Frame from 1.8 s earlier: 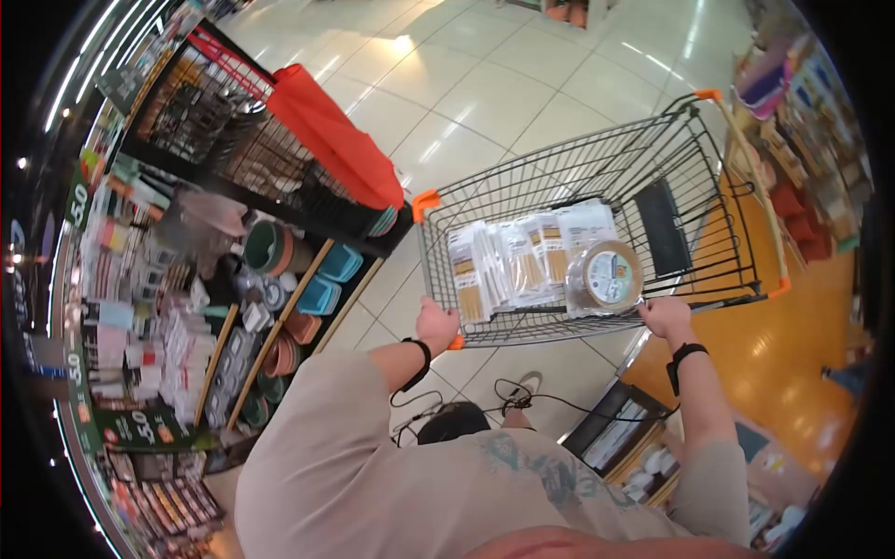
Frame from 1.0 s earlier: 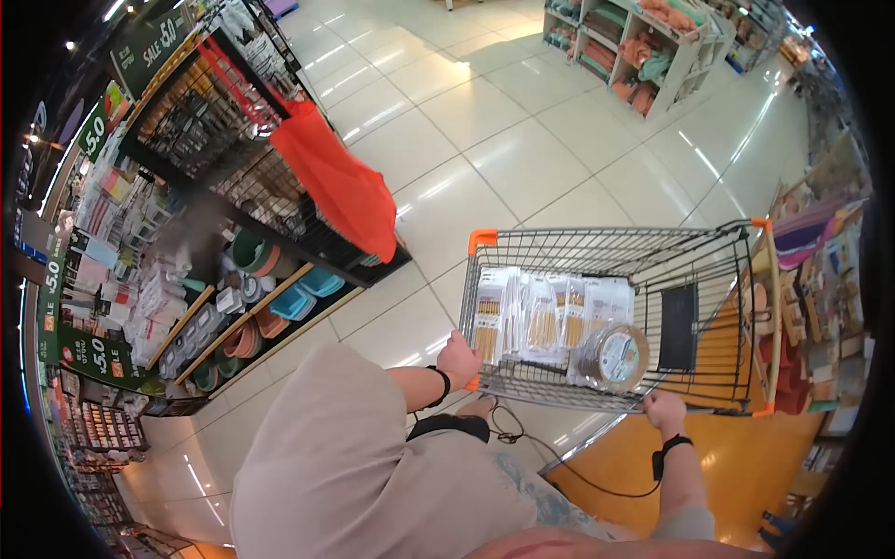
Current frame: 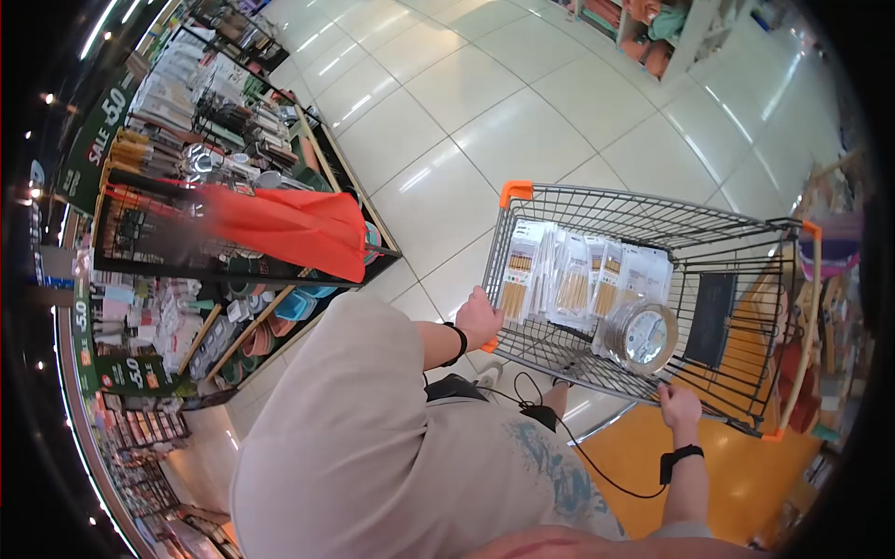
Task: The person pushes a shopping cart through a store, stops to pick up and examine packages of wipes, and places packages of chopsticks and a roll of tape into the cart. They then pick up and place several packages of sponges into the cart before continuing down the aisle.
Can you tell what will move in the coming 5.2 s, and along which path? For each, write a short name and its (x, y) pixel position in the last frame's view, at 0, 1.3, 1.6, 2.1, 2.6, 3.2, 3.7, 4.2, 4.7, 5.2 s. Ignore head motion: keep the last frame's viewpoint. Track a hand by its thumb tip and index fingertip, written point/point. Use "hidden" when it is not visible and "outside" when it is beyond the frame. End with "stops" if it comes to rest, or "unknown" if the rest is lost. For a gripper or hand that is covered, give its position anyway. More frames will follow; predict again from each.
wire shopping cart with orange corners: (636, 300) (650, 168) (637, 136) (620, 74) (622, 61) (614, 33) (611, 33) (597, 28) (555, 8) outside
left hand: (496, 311)/(481, 299) (529, 253)/(506, 253) (528, 219)/(502, 221) (517, 158)/(497, 160) (550, 156)/(528, 160) (592, 156)/(573, 169) (591, 147)/(572, 162) (568, 123)/(550, 132) (546, 96)/(530, 105) (497, 62)/(482, 73)
right hand: (662, 385)/(670, 399) (714, 233)/(725, 246) (706, 191)/(717, 205) (701, 109)/(716, 123) (700, 86)/(712, 95) (690, 54)/(699, 60) (686, 49)/(691, 54) (672, 47)/(677, 54) (648, 25)/(655, 32) outside

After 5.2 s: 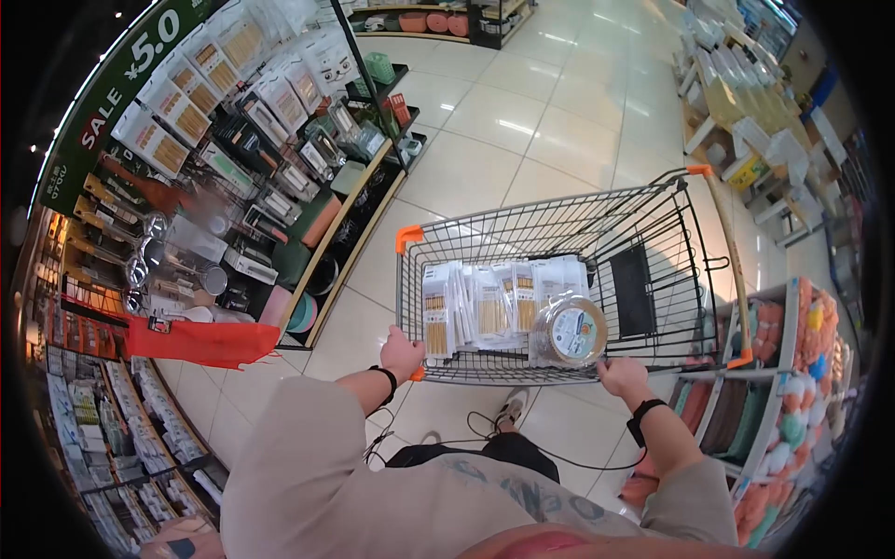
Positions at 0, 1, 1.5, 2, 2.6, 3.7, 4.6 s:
wire shopping cart with orange corners: (557, 289) (555, 198) (553, 186) (547, 186) (517, 225) (463, 325) (487, 293)
left hand: (418, 343)/(398, 337) (451, 259)/(433, 259) (462, 246)/(447, 246) (478, 271)/(462, 275) (455, 341)/(436, 351) (433, 424)/(422, 433) (469, 382)/(454, 407)
right hand: (602, 364)/(609, 372) (617, 238)/(629, 247) (615, 221)/(626, 229) (609, 203)/(617, 208) (582, 232)/(593, 233) (573, 161)/(581, 134) (578, 171)/(581, 165)

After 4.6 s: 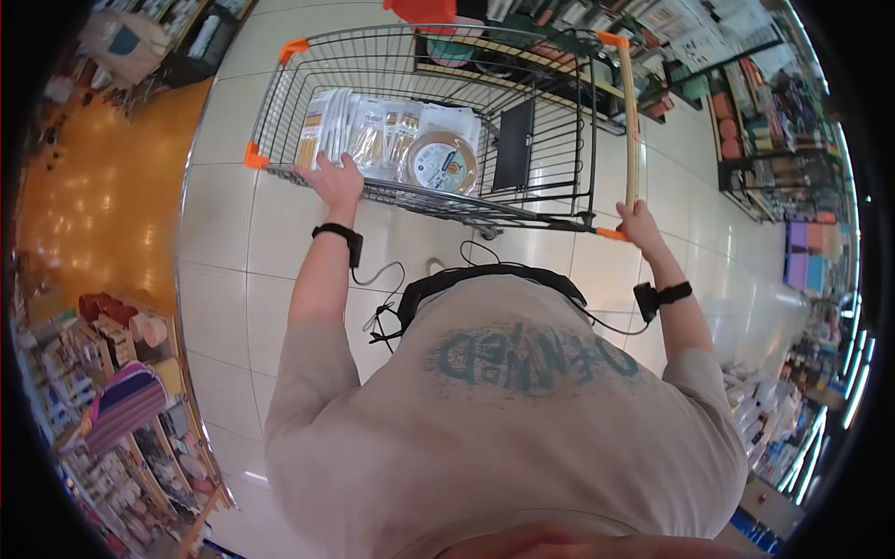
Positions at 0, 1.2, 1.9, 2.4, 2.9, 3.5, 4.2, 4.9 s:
wire shopping cart with orange corners: (441, 129) (366, 92) (319, 37) (294, 26) (234, 23) outside outside outside
left hand: (345, 154)/(315, 153) (363, 222)/(330, 230) (332, 199)/(314, 206) (299, 166)/(285, 176) (240, 109)/(230, 118) (208, 50)/(204, 51) outside outside
right hand: (616, 202)/(624, 210) (469, 145)/(467, 118) (470, 111)/(445, 89) (429, 81)/(416, 66) (349, 34)/(354, 24) outside outside outside

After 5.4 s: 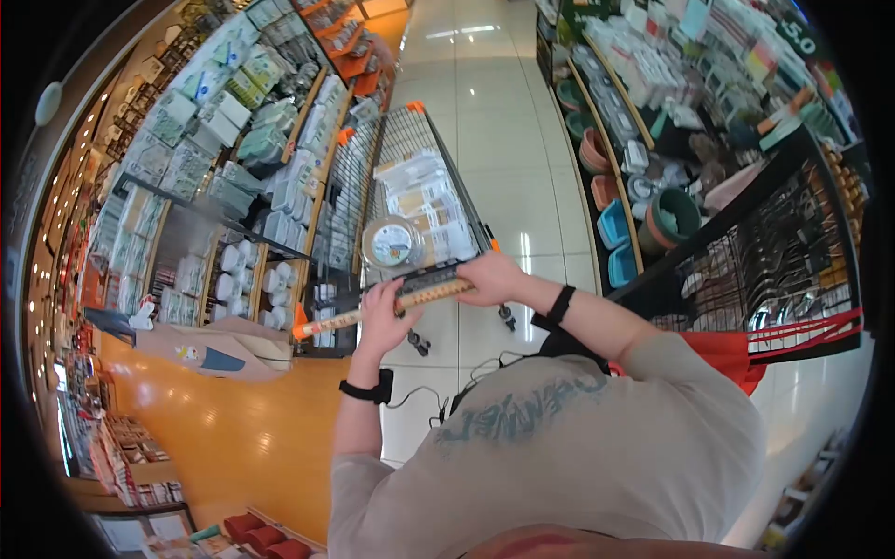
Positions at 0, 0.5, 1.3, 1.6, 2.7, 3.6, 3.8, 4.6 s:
wire shopping cart with orange corners: (396, 217) (410, 139) (385, 87) (378, 76) (392, 51) (365, 61) (366, 61) (372, 74)
wrapped pack of round brown paper plates: (392, 245) (392, 245) (392, 245) (392, 245) (392, 245) (392, 245) (392, 245) (357, 97)
left hand: (418, 311)/(400, 284) (426, 200)/(416, 216) (383, 138)/(379, 145) (382, 118)/(373, 126) (401, 73)/(383, 76) (393, 53)/(389, 66) (394, 51)/(395, 63) (396, 60)/(400, 67)
right hand: (460, 298)/(470, 282) (504, 183)/(505, 175) (534, 115)/(541, 124) (549, 93)/(554, 102) (530, 41)/(533, 46) (412, 16)/(415, 19) (386, 24)/(387, 28) (357, 88)/(358, 94)

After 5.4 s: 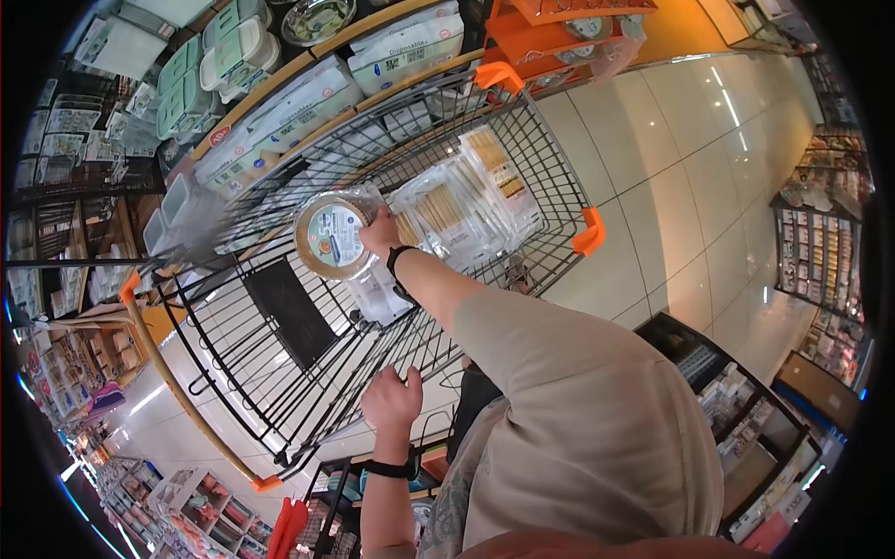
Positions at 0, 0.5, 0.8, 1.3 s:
wire shopping cart with orange corners: (371, 259) (367, 261) (363, 268) (353, 288)

